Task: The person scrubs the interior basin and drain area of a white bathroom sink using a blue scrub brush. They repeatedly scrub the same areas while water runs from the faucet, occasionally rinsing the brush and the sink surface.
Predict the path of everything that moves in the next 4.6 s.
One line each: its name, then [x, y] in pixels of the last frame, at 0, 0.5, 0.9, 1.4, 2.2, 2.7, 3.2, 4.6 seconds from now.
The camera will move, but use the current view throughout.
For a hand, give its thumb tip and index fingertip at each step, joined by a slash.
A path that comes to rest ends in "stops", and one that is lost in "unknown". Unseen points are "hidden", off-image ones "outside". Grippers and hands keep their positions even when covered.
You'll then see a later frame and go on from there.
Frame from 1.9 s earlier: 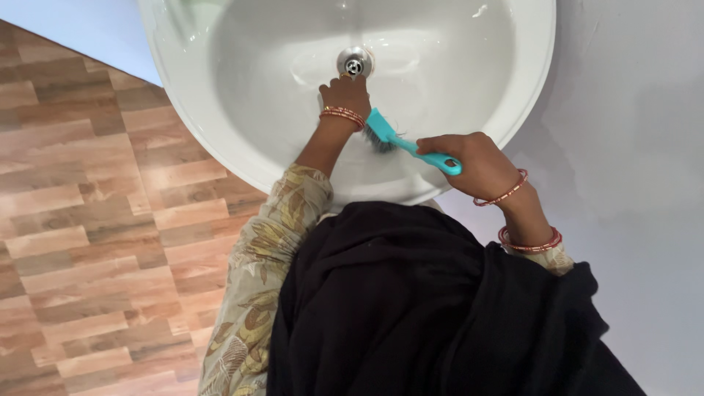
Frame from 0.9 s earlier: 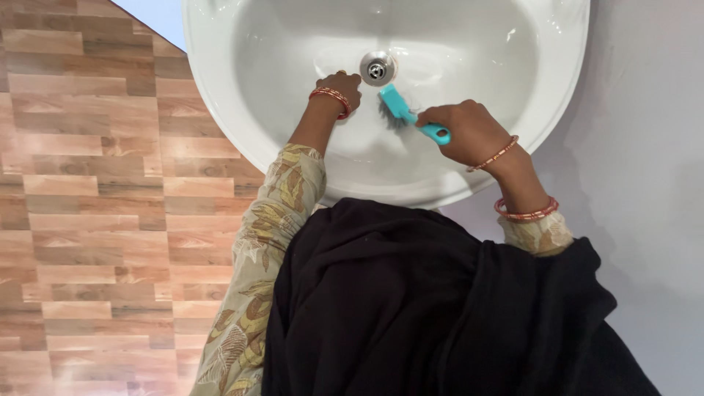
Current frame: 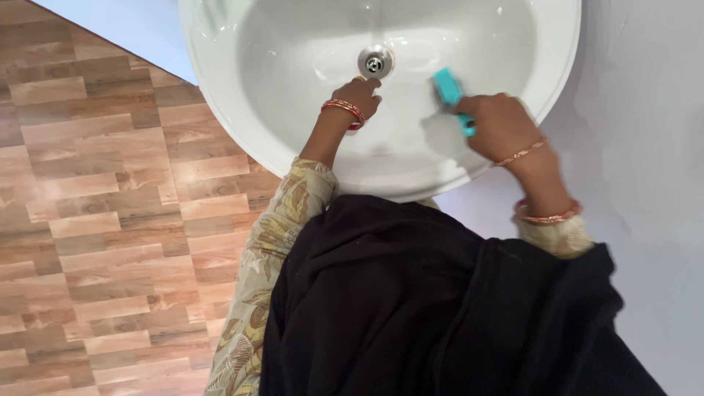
turquoise scrub brush: [454, 102] [404, 147] [390, 148] [367, 131] [366, 100] [395, 86] [401, 84] [398, 103]
left hand: [379, 95]/[377, 81] [340, 118]/[336, 95] [348, 142]/[337, 106] [346, 135]/[330, 113] [333, 129]/[319, 103] [342, 135]/[330, 106] [381, 129]/[375, 89] [377, 130]/[376, 100]
right hand: [474, 128]/[454, 109] [439, 165]/[419, 146] [427, 168]/[410, 149] [399, 160]/[380, 135] [384, 135]/[369, 111] [396, 126]/[385, 103] [414, 117]/[400, 93] [411, 140]/[398, 118]

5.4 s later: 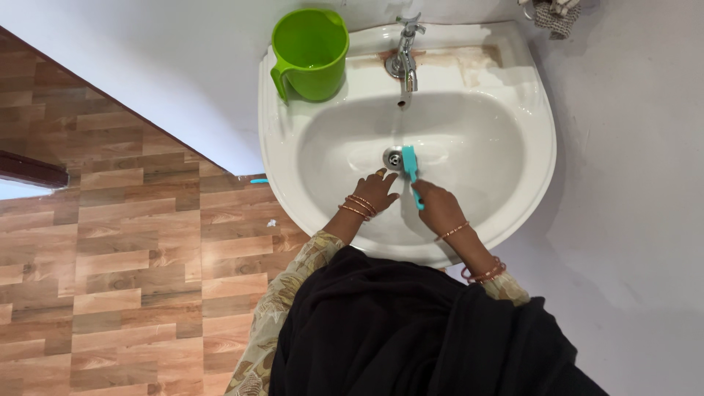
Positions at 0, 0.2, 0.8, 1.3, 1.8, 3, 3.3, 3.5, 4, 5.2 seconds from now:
turquoise scrub brush: [412, 177] [399, 183] [414, 177] [400, 180] [400, 177] [404, 179] [404, 181] [416, 177] [407, 184] [407, 176]
left hand: [398, 196]/[396, 173] [396, 196]/[395, 175] [395, 196]/[394, 172] [396, 197]/[395, 172] [396, 198]/[397, 170] [395, 201]/[395, 176] [394, 200]/[393, 179] [394, 202]/[392, 179] [392, 200]/[389, 174] [424, 200]/[412, 185]
right hand: [423, 204]/[413, 187] [419, 208]/[405, 190] [416, 202]/[407, 187] [411, 207]/[401, 194] [414, 204]/[403, 188] [415, 204]/[406, 191] [417, 208]/[407, 194] [416, 202]/[409, 190] [415, 210]/[408, 199] [438, 202]/[441, 183]

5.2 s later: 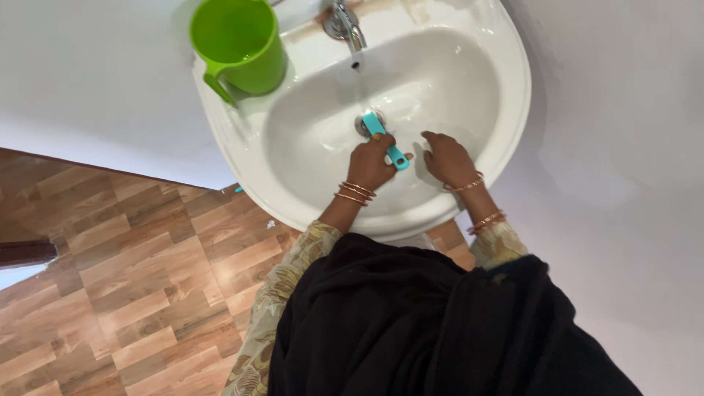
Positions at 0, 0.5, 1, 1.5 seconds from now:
turquoise scrub brush: [384, 139] [383, 138] [365, 141] [370, 132]
left hand: [408, 157]/[392, 145] [397, 160]/[389, 150] [354, 153]/[354, 143] [369, 146]/[365, 139]
right hand: [425, 154]/[423, 133] [445, 126]/[441, 110] [431, 147]/[427, 135] [429, 157]/[425, 145]

